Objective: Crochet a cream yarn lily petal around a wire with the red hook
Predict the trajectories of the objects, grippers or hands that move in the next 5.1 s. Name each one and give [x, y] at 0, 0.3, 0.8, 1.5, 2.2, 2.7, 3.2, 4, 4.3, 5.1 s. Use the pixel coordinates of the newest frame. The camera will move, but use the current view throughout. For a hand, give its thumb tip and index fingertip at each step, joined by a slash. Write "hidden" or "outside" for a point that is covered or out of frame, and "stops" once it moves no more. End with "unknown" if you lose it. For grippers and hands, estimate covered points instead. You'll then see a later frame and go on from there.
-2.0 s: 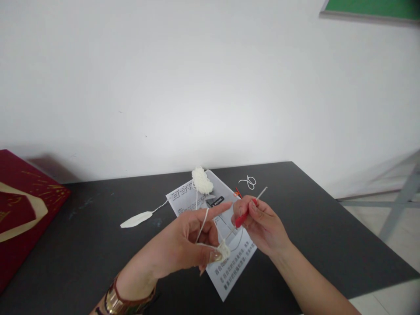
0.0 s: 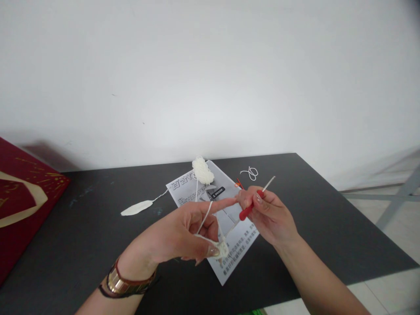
red-handled crochet hook: [253, 205] [261, 211] [239, 247] [252, 227] [268, 214] [251, 202] [241, 202] [250, 195] [248, 196] [246, 197]
unfinished cream crochet petal on wire: [221, 249] [219, 243] [214, 216] [215, 199] [220, 216] [226, 244] [227, 249] [217, 215] [217, 215] [218, 211]
left hand: [220, 253]/[232, 200] [221, 248]/[234, 200] [215, 216]/[213, 183] [216, 198]/[190, 165] [223, 216]/[214, 176] [226, 248]/[233, 198] [226, 251]/[234, 198] [218, 217]/[205, 168] [220, 218]/[205, 167] [222, 211]/[191, 167]
right hand: [254, 193]/[248, 206] [265, 205]/[253, 217] [232, 250]/[226, 243] [246, 225]/[239, 219] [260, 209]/[254, 214] [242, 185]/[246, 207] [233, 185]/[241, 208] [247, 187]/[246, 198] [247, 189]/[247, 198] [245, 193]/[243, 195]

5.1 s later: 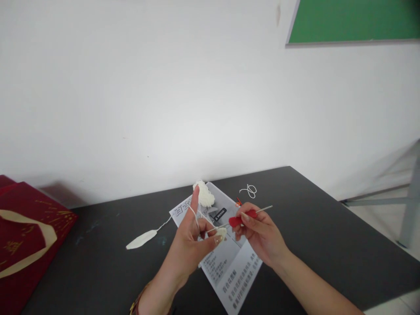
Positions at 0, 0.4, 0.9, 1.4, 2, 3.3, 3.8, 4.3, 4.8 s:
red-handled crochet hook: [243, 218] [247, 240] [241, 226] [244, 229] [252, 231] [247, 245] [239, 256] [244, 254] [255, 240]
unfinished cream crochet petal on wire: [220, 234] [219, 231] [220, 248] [224, 261] [225, 277] [217, 225] [215, 222] [216, 231] [215, 238]
left hand: [224, 233]/[193, 193] [224, 228]/[194, 193] [224, 248]/[206, 196] [225, 267]/[215, 202] [225, 280]/[227, 214] [219, 225]/[198, 196] [214, 223]/[183, 192] [215, 230]/[200, 195] [217, 238]/[205, 197]
right hand: [242, 214]/[241, 216] [239, 235]/[230, 230] [241, 228]/[237, 227] [246, 222]/[241, 227] [253, 225]/[251, 233] [241, 246]/[232, 243] [234, 259]/[225, 252] [236, 252]/[230, 248] [245, 242]/[239, 242]

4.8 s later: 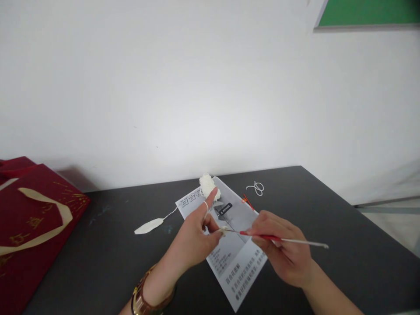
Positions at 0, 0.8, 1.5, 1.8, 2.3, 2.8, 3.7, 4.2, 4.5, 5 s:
red-handled crochet hook: [265, 237] [250, 215] [246, 213] [247, 212] [249, 213] [246, 245] [251, 235] [257, 234] [257, 235] [261, 235]
unfinished cream crochet petal on wire: [222, 232] [225, 238] [220, 224] [222, 224] [222, 225] [222, 219] [216, 242] [212, 242] [214, 243] [213, 251]
left hand: [223, 232]/[212, 191] [227, 242]/[219, 197] [223, 220]/[215, 188] [222, 219]/[211, 186] [227, 221]/[209, 184] [226, 218]/[211, 188] [221, 245]/[223, 205] [217, 246]/[222, 205] [219, 246]/[224, 208] [217, 258]/[227, 217]
right hand: [253, 238]/[248, 238] [247, 206]/[247, 215] [243, 207]/[239, 212] [245, 207]/[241, 212] [247, 208]/[242, 212] [242, 248]/[233, 239] [247, 238]/[242, 235] [254, 238]/[249, 233] [255, 238]/[249, 234] [259, 238]/[252, 235]

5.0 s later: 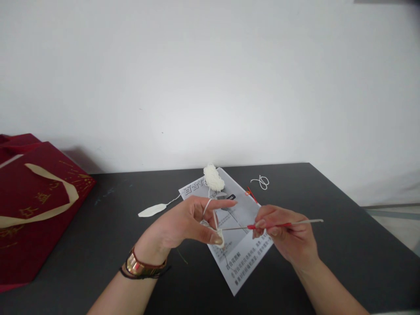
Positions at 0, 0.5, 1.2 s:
red-handled crochet hook: [270, 226] [267, 216] [260, 210]
unfinished cream crochet petal on wire: [219, 238] [223, 242] [228, 214]
left hand: [223, 245]/[234, 206] [225, 246]/[237, 212] [235, 213]/[227, 186]
right hand: [269, 229]/[261, 225] [265, 212]/[259, 215] [254, 207]/[249, 204]

